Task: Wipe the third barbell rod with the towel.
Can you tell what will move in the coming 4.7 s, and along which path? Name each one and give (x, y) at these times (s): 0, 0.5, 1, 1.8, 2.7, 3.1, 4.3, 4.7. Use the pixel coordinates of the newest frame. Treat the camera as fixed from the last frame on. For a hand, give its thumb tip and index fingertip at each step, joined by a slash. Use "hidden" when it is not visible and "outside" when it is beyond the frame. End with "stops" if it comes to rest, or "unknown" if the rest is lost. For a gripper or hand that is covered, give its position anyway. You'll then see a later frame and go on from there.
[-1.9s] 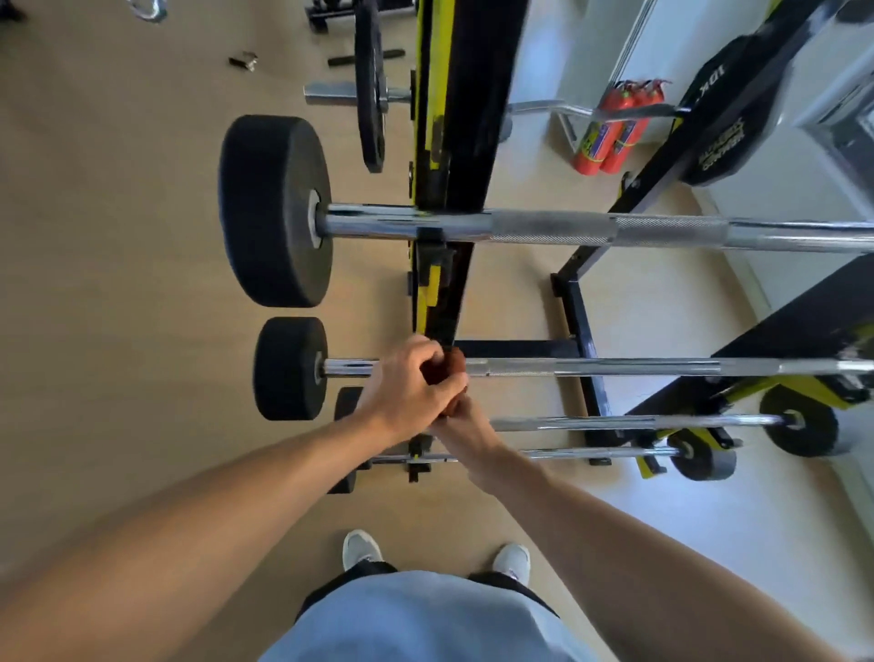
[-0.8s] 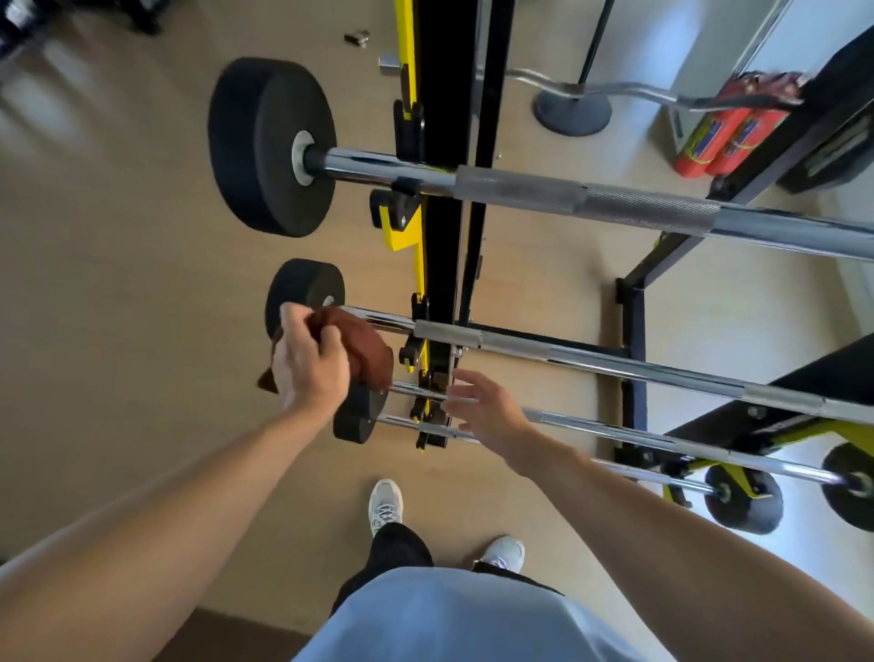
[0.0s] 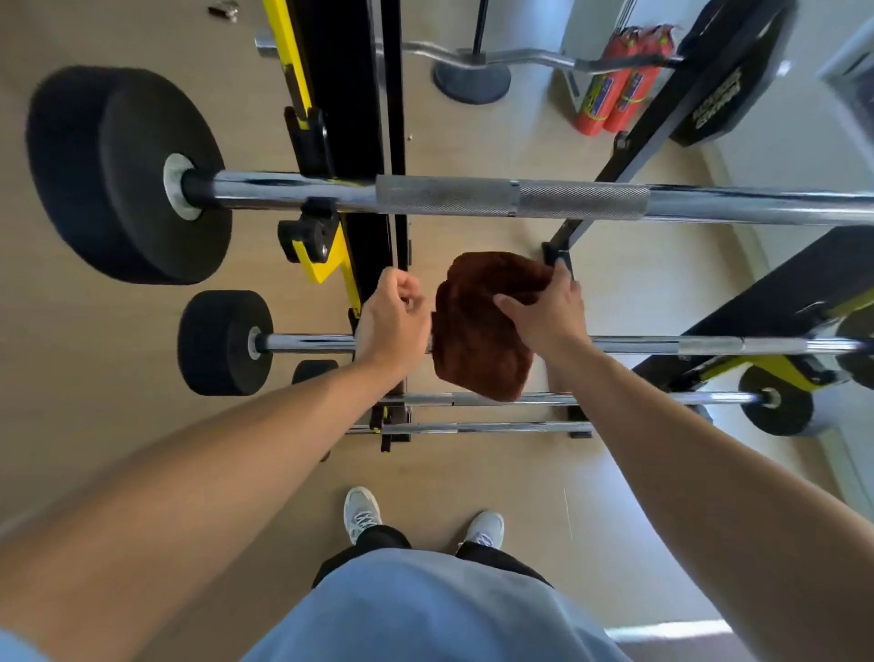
brown towel: (483, 324) (454, 356) (434, 345) (452, 345) (393, 347) (453, 348) (373, 344) (460, 346)
left hand: (425, 294)/(420, 290) (354, 346)/(331, 322) (371, 351)/(334, 319) (392, 405)/(336, 322) (371, 403)/(339, 322) (360, 402)/(336, 323) (352, 394)/(335, 321) (357, 391)/(339, 322)
right hand: (493, 296)/(541, 266) (445, 361)/(453, 340) (429, 359)/(439, 333) (451, 358)/(458, 334) (386, 353)/(388, 330) (452, 359)/(467, 337) (380, 342)/(383, 339) (462, 357)/(470, 340)

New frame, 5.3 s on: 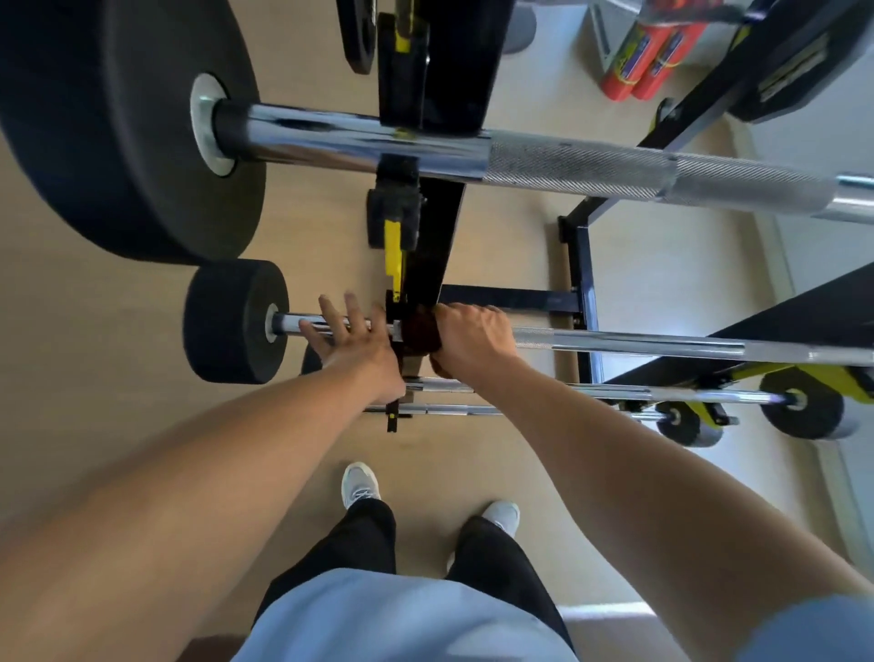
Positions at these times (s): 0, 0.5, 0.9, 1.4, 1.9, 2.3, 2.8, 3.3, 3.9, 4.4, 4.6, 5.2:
brown towel: (423, 332) (620, 341) (789, 356) (738, 349) (797, 352) (746, 354) (711, 351) (757, 350) (789, 350) (795, 353) (779, 350) (796, 353)
left hand: (392, 383)/(371, 297) (606, 391)/(606, 311) (673, 399)/(664, 321) (702, 404)/(673, 315) (708, 402)/(673, 308) (706, 404)/(677, 308) (705, 402)/(679, 307) (709, 402)/(682, 305) (711, 404)/(680, 306) (712, 404)/(680, 309) stops
right hand: (437, 342)/(435, 325) (629, 357)/(631, 338) (790, 371)/(803, 356) (736, 359)/(744, 348) (801, 360)/(806, 349) (760, 368)/(756, 341) (718, 360)/(717, 338) (766, 363)/(761, 340) (801, 364)/(793, 342) (812, 366)/(805, 342) (785, 362)/(781, 342) (814, 363)/(805, 340)

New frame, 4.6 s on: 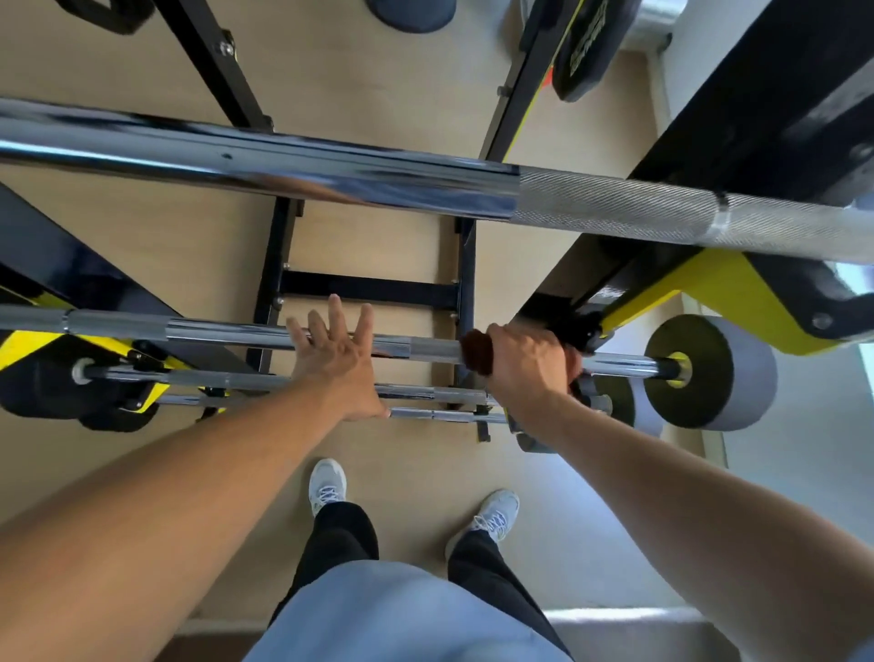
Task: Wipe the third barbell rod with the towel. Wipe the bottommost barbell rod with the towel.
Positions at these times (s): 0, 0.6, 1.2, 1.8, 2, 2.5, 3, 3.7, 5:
brown towel: (481, 352) (507, 356) (500, 355) (394, 354) (409, 362) (422, 356) (453, 404) (536, 532) (575, 408)
left hand: (391, 409)/(361, 299) (394, 411)/(364, 298) (388, 414)/(363, 301) (385, 414)/(364, 305) (394, 421)/(364, 313) (412, 331)/(394, 336) (448, 430)/(446, 417) (515, 511)/(505, 506) (505, 447)/(506, 405)
right hand: (486, 366)/(484, 342) (523, 368)/(516, 342) (514, 367)/(507, 338) (391, 381)/(404, 335) (414, 347)/(433, 313) (445, 351)/(456, 330) (461, 440)/(458, 425) (557, 531)/(559, 501) (580, 462)/(578, 418)

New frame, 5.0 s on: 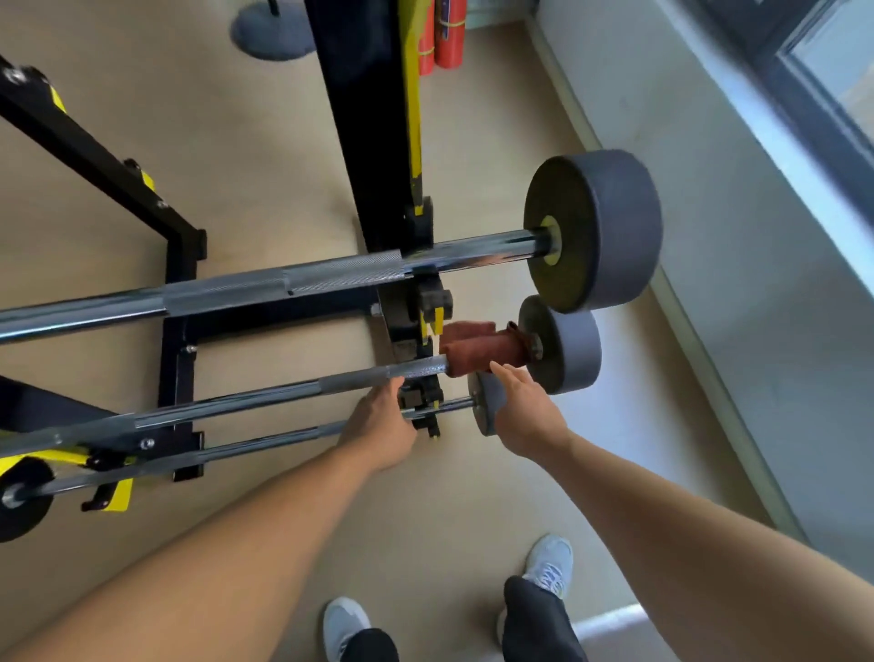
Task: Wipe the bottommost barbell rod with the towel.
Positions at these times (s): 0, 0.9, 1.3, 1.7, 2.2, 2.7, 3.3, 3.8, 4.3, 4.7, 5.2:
brown towel: (483, 348) (485, 377) (475, 377) (453, 374) (456, 383) (457, 382) (367, 395) (351, 385) (359, 395) (377, 396) (350, 404)
left hand: (404, 417)/(399, 367) (423, 370)/(414, 360) (422, 371)/(414, 362) (422, 371)/(415, 360) (421, 372)/(414, 359) (415, 373)/(415, 360) (332, 365)/(347, 359) (326, 346)/(327, 329) (257, 358)/(264, 355) (264, 356)/(276, 366) (266, 358)/(270, 376)
right hand: (506, 411)/(493, 360) (470, 352)/(475, 345) (476, 355)/(471, 346) (448, 364)/(444, 349) (455, 384)/(448, 350) (463, 361)/(467, 353) (368, 395)/(369, 377) (348, 402)/(358, 364) (337, 379)/(344, 371) (373, 382)/(376, 367) (321, 384)/(324, 375)

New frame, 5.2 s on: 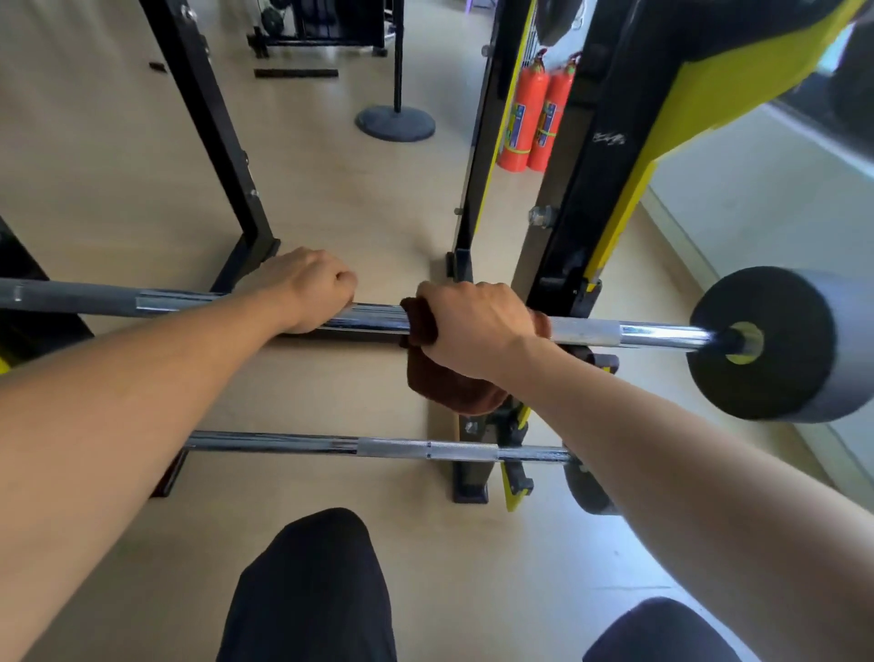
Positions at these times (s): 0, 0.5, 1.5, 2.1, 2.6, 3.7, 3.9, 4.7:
brown towel: (451, 366) (405, 343) (408, 359) (425, 365) (253, 347) (169, 352) (142, 354) (60, 350)
left hand: (349, 273)/(342, 308) (347, 263)/(336, 294) (340, 263)/(333, 295) (350, 253)/(335, 284) (118, 241)/(130, 266) outside outside outside
right hand: (418, 323)/(426, 312) (389, 322)/(398, 309) (381, 325)/(392, 311) (383, 315)/(399, 317) (222, 312)/(240, 303) (101, 308)/(130, 300) (97, 307)/(118, 297) (4, 309)/(21, 294)

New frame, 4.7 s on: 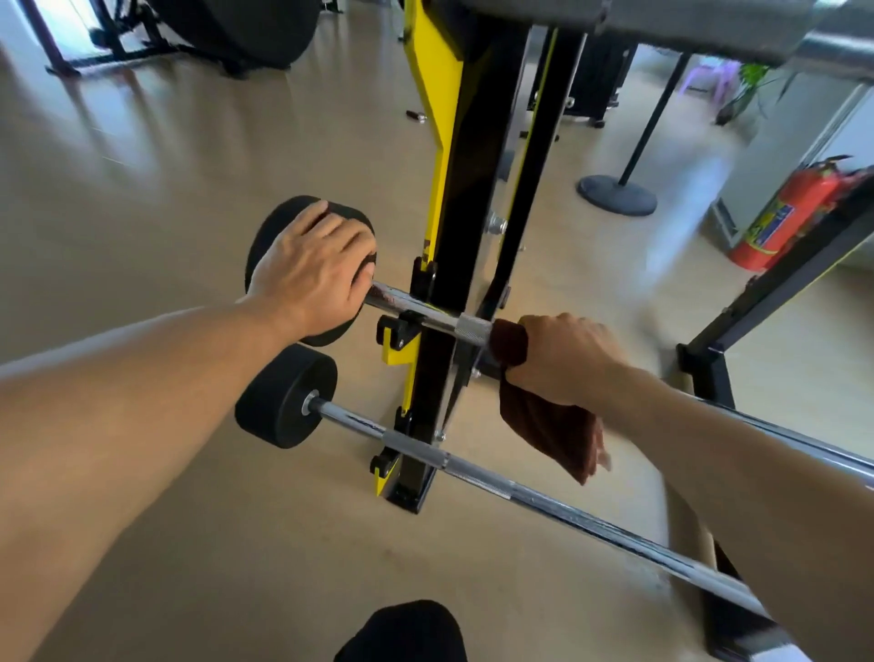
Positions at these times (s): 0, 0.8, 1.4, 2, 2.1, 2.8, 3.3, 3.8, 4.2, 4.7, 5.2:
brown towel: (546, 407) (639, 449) (567, 430) (510, 381) (460, 347) (363, 299) (370, 344) (385, 363) (363, 359) (391, 312) (267, 584)
left hand: (366, 260)/(356, 243) (368, 252)/(354, 216) (367, 241)/(370, 201) (362, 222)/(359, 198) (357, 214)/(359, 194) (328, 207)/(343, 190) (324, 196)/(344, 171) (323, 195)/(344, 185) (326, 200)/(345, 193) (331, 195)/(345, 194) (336, 194)/(346, 196)
right hand: (511, 357)/(521, 346) (602, 400)/(624, 386) (478, 328)/(497, 295) (504, 304)/(497, 289) (467, 295)/(460, 273) (375, 203)/(366, 177) (342, 306)/(364, 283) (371, 307)/(374, 280) (359, 289)/(366, 283) (326, 331)/(324, 338) (297, 528)/(247, 529)

